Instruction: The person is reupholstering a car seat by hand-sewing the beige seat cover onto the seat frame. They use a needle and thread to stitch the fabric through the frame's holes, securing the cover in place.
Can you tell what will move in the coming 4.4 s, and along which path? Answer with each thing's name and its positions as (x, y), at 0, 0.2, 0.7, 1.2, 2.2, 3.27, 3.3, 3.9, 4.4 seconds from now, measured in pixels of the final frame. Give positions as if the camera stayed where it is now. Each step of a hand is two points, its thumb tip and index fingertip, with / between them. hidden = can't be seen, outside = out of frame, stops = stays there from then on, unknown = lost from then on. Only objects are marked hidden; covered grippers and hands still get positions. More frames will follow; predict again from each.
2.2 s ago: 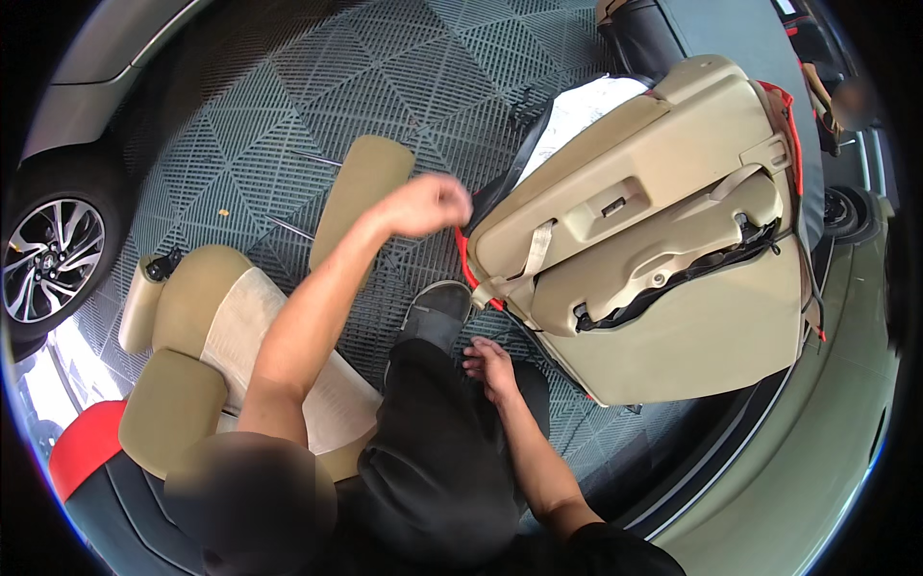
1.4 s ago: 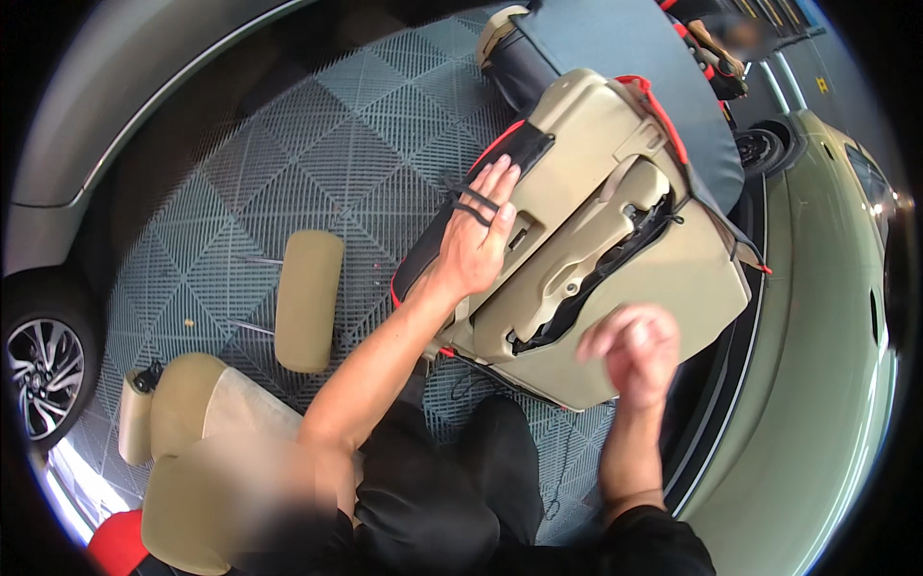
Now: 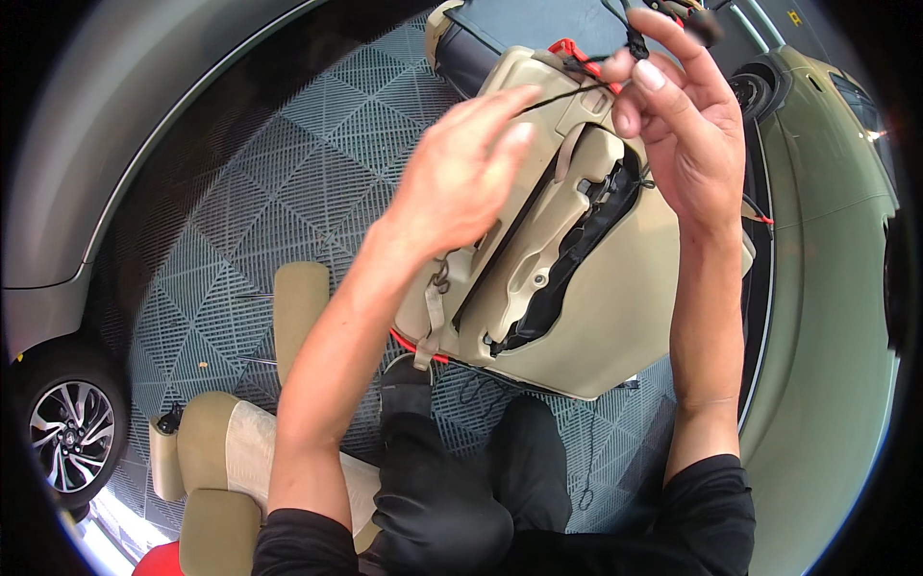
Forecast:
black braided cord: (613, 79) (610, 78) (584, 120) (547, 145) (509, 146) (510, 165) (510, 166) (512, 204) (507, 179)
left hand: (522, 130)/(526, 97) (565, 125)/(562, 110) (561, 133)/(558, 125) (525, 149)/(530, 150) (502, 169)/(494, 156) (499, 177)/(495, 167) (500, 177)/(496, 167) (489, 224)/(491, 199) (523, 251)/(522, 241)
right hand: (652, 73)/(630, 17) (663, 74)/(646, 12) (638, 79)/(600, 46) (607, 96)/(570, 85) (533, 155)/(525, 126) (531, 175)/(517, 149) (531, 176)/(518, 149) (523, 203)/(521, 173) (548, 257)/(559, 257)

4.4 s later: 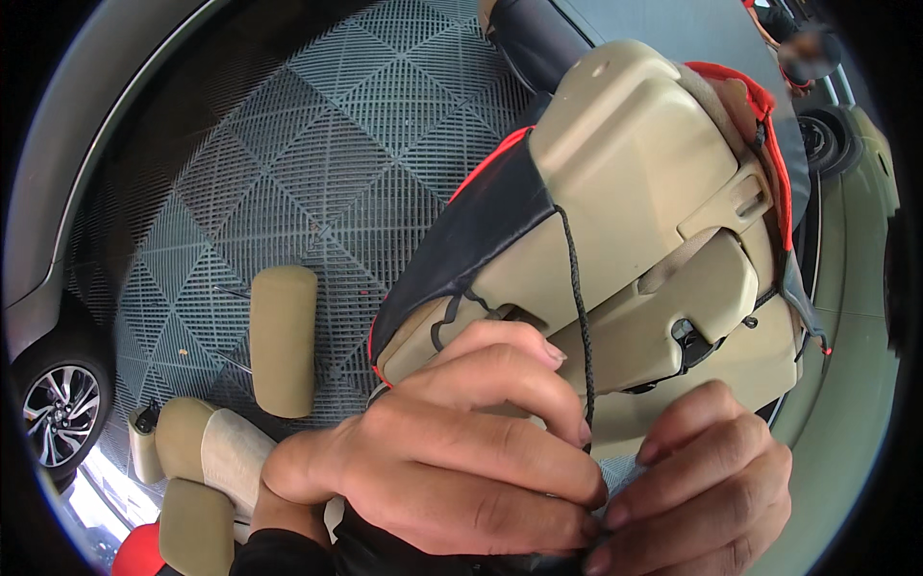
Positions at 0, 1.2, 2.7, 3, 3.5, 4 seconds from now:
black braided cord: (587, 360) (596, 386) (557, 317) (527, 305) (545, 305) (548, 277)
left hand: (566, 544)/(572, 516) (556, 546)/(550, 542) (513, 350)/(518, 346) (491, 307)/(484, 281) (501, 324)/(507, 310) (517, 305)/(546, 270)
right hand: outside outside (564, 361)/(571, 321) (559, 335)/(562, 300) (552, 329)/(564, 303) (569, 312)/(589, 288)

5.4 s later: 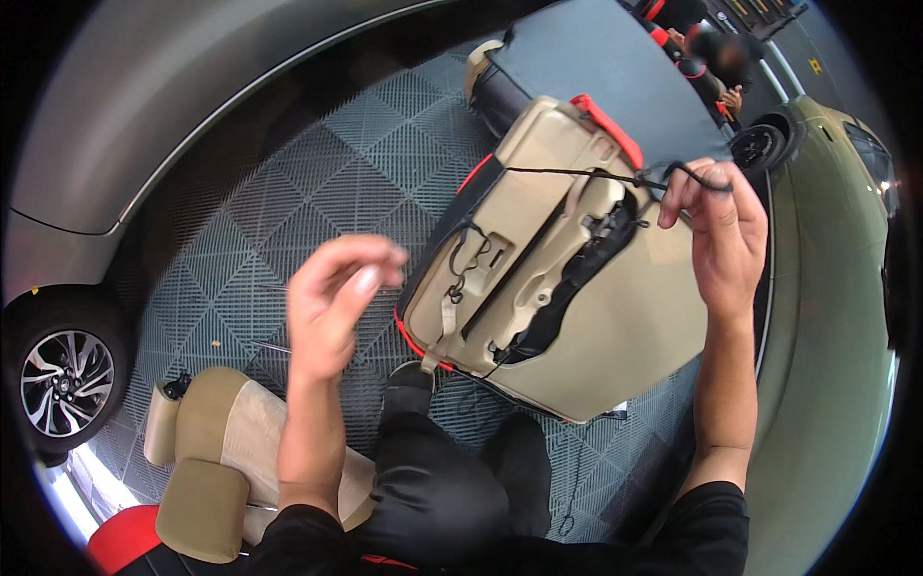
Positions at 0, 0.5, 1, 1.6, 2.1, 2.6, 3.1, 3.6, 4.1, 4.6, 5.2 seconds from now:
black braided cord: (620, 177) (820, 245) (388, 373) (446, 171) (503, 162) (514, 168) (532, 157) (528, 160) (524, 159) (520, 161) (581, 116)
left hand: (375, 279)/(384, 251) (750, 277)/(742, 237) (356, 373)/(351, 363) (434, 170)/(427, 161) (562, 111)/(553, 118) (566, 110)/(564, 117) (575, 111)/(565, 102) (565, 109)/(566, 107) (566, 108)/(553, 93) (571, 104)/(571, 97) (580, 112)/(570, 91)

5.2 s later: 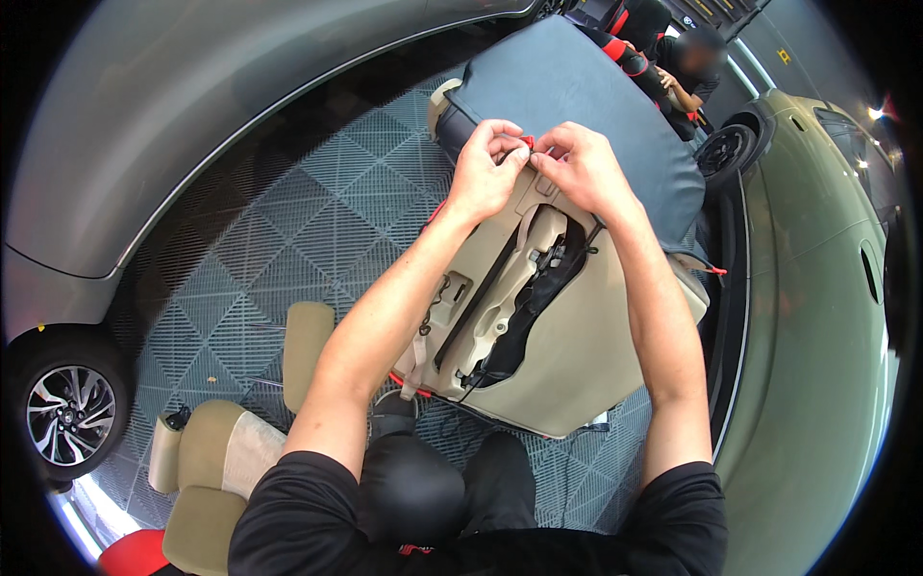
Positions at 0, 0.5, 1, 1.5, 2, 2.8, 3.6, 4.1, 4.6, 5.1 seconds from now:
black braided cord: (529, 156) (530, 190) (542, 141) (550, 141) (530, 214) (497, 250) (444, 253) (432, 352) (463, 376) (464, 362)
left hand: (529, 151)/(519, 132) (504, 189)/(511, 195) (443, 249)/(447, 249) (417, 199)/(419, 196) (526, 220)/(554, 254) (458, 334)/(450, 349) (360, 378)/(352, 402) (371, 448)/(369, 464) (399, 493)/(396, 503) (396, 514)/(392, 517)
right hand: (541, 156)/(543, 150) (545, 217)/(554, 204) (625, 99)/(621, 89) (634, 66)/(623, 57) (550, 381)/(550, 361) (501, 269)/(482, 258) (472, 470)/(471, 456) (485, 483)/(481, 465) (520, 453)/(507, 443) (470, 329)/(462, 300)

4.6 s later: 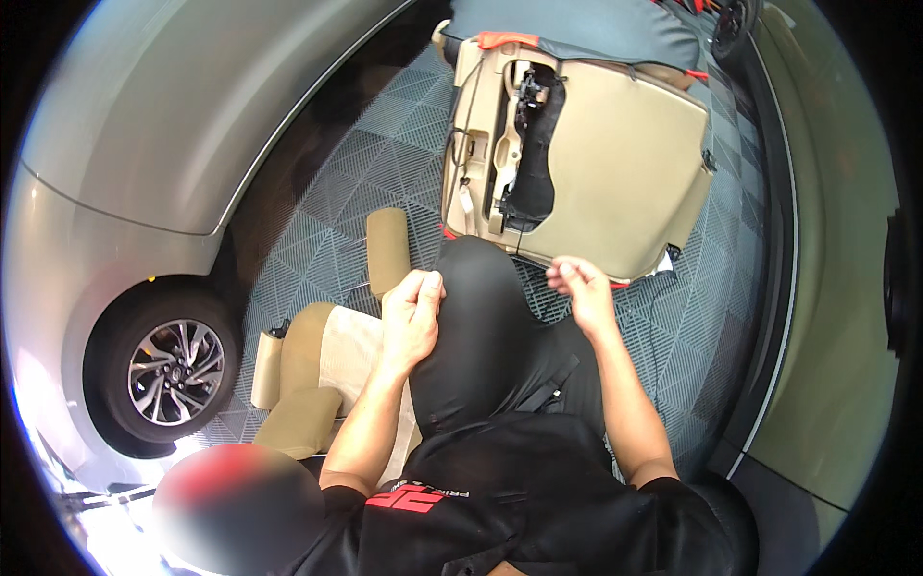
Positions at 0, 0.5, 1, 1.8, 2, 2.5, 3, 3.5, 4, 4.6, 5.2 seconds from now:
black braided cord: (461, 158) (461, 152) (468, 162) (491, 116) (485, 115) (491, 120) (497, 124) (505, 121) (511, 122) (525, 124) (534, 124)
black elastic strap loop: (459, 147) (459, 147) (459, 147) (449, 159) (443, 168) (481, 154) (481, 156) (474, 158) (469, 152) (458, 155) (472, 146)
left hand: (436, 274)/(440, 296) (434, 294)/(437, 313) (403, 291)/(408, 304) (457, 186)/(452, 184) (450, 211)/(448, 206) (583, 247)/(568, 217) (571, 238)/(549, 202) (566, 242)/(539, 201) (534, 224)/(521, 208) (453, 183)/(462, 184) (500, 179)/(496, 177)
right hand: (562, 264)/(552, 263) (465, 136)/(467, 133) (468, 157)/(464, 166) (494, 170)/(493, 178) (479, 168)/(479, 174) (492, 175)/(492, 181) (523, 208)/(521, 208) (532, 205)/(529, 205) (527, 183)/(525, 183) (536, 177)/(544, 174) (544, 178)/(532, 181)

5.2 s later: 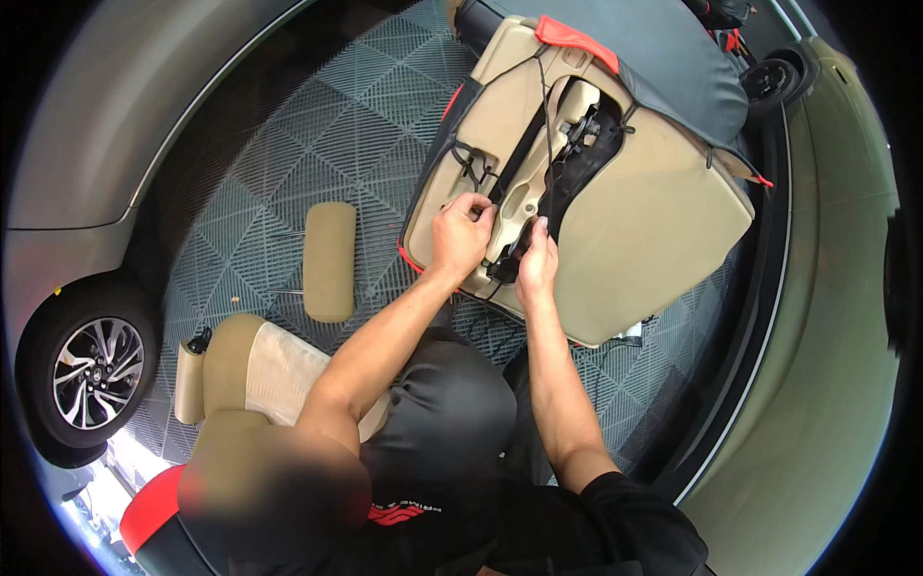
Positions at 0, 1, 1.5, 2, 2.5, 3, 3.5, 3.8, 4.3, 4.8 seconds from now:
black braided cord: (549, 144) (550, 126) (544, 122) (535, 127) (532, 125) (515, 125) (509, 123) (514, 125) (508, 124) (506, 124)
left hand: (491, 208)/(485, 203) (503, 159)/(508, 170) (504, 158)/(509, 170) (503, 159)/(524, 178) (502, 165)/(507, 174) (488, 175)/(495, 179) (486, 168)/(488, 173) (492, 171)/(495, 176) (479, 187)/(480, 195) (478, 178)/(494, 185)
right hand: (543, 218)/(524, 211) (546, 200)/(524, 188) (552, 188)/(529, 177) (540, 192)/(516, 188) (545, 202)/(525, 188) (525, 201)/(512, 194) (522, 195)/(508, 193) (512, 208)/(511, 198) stops

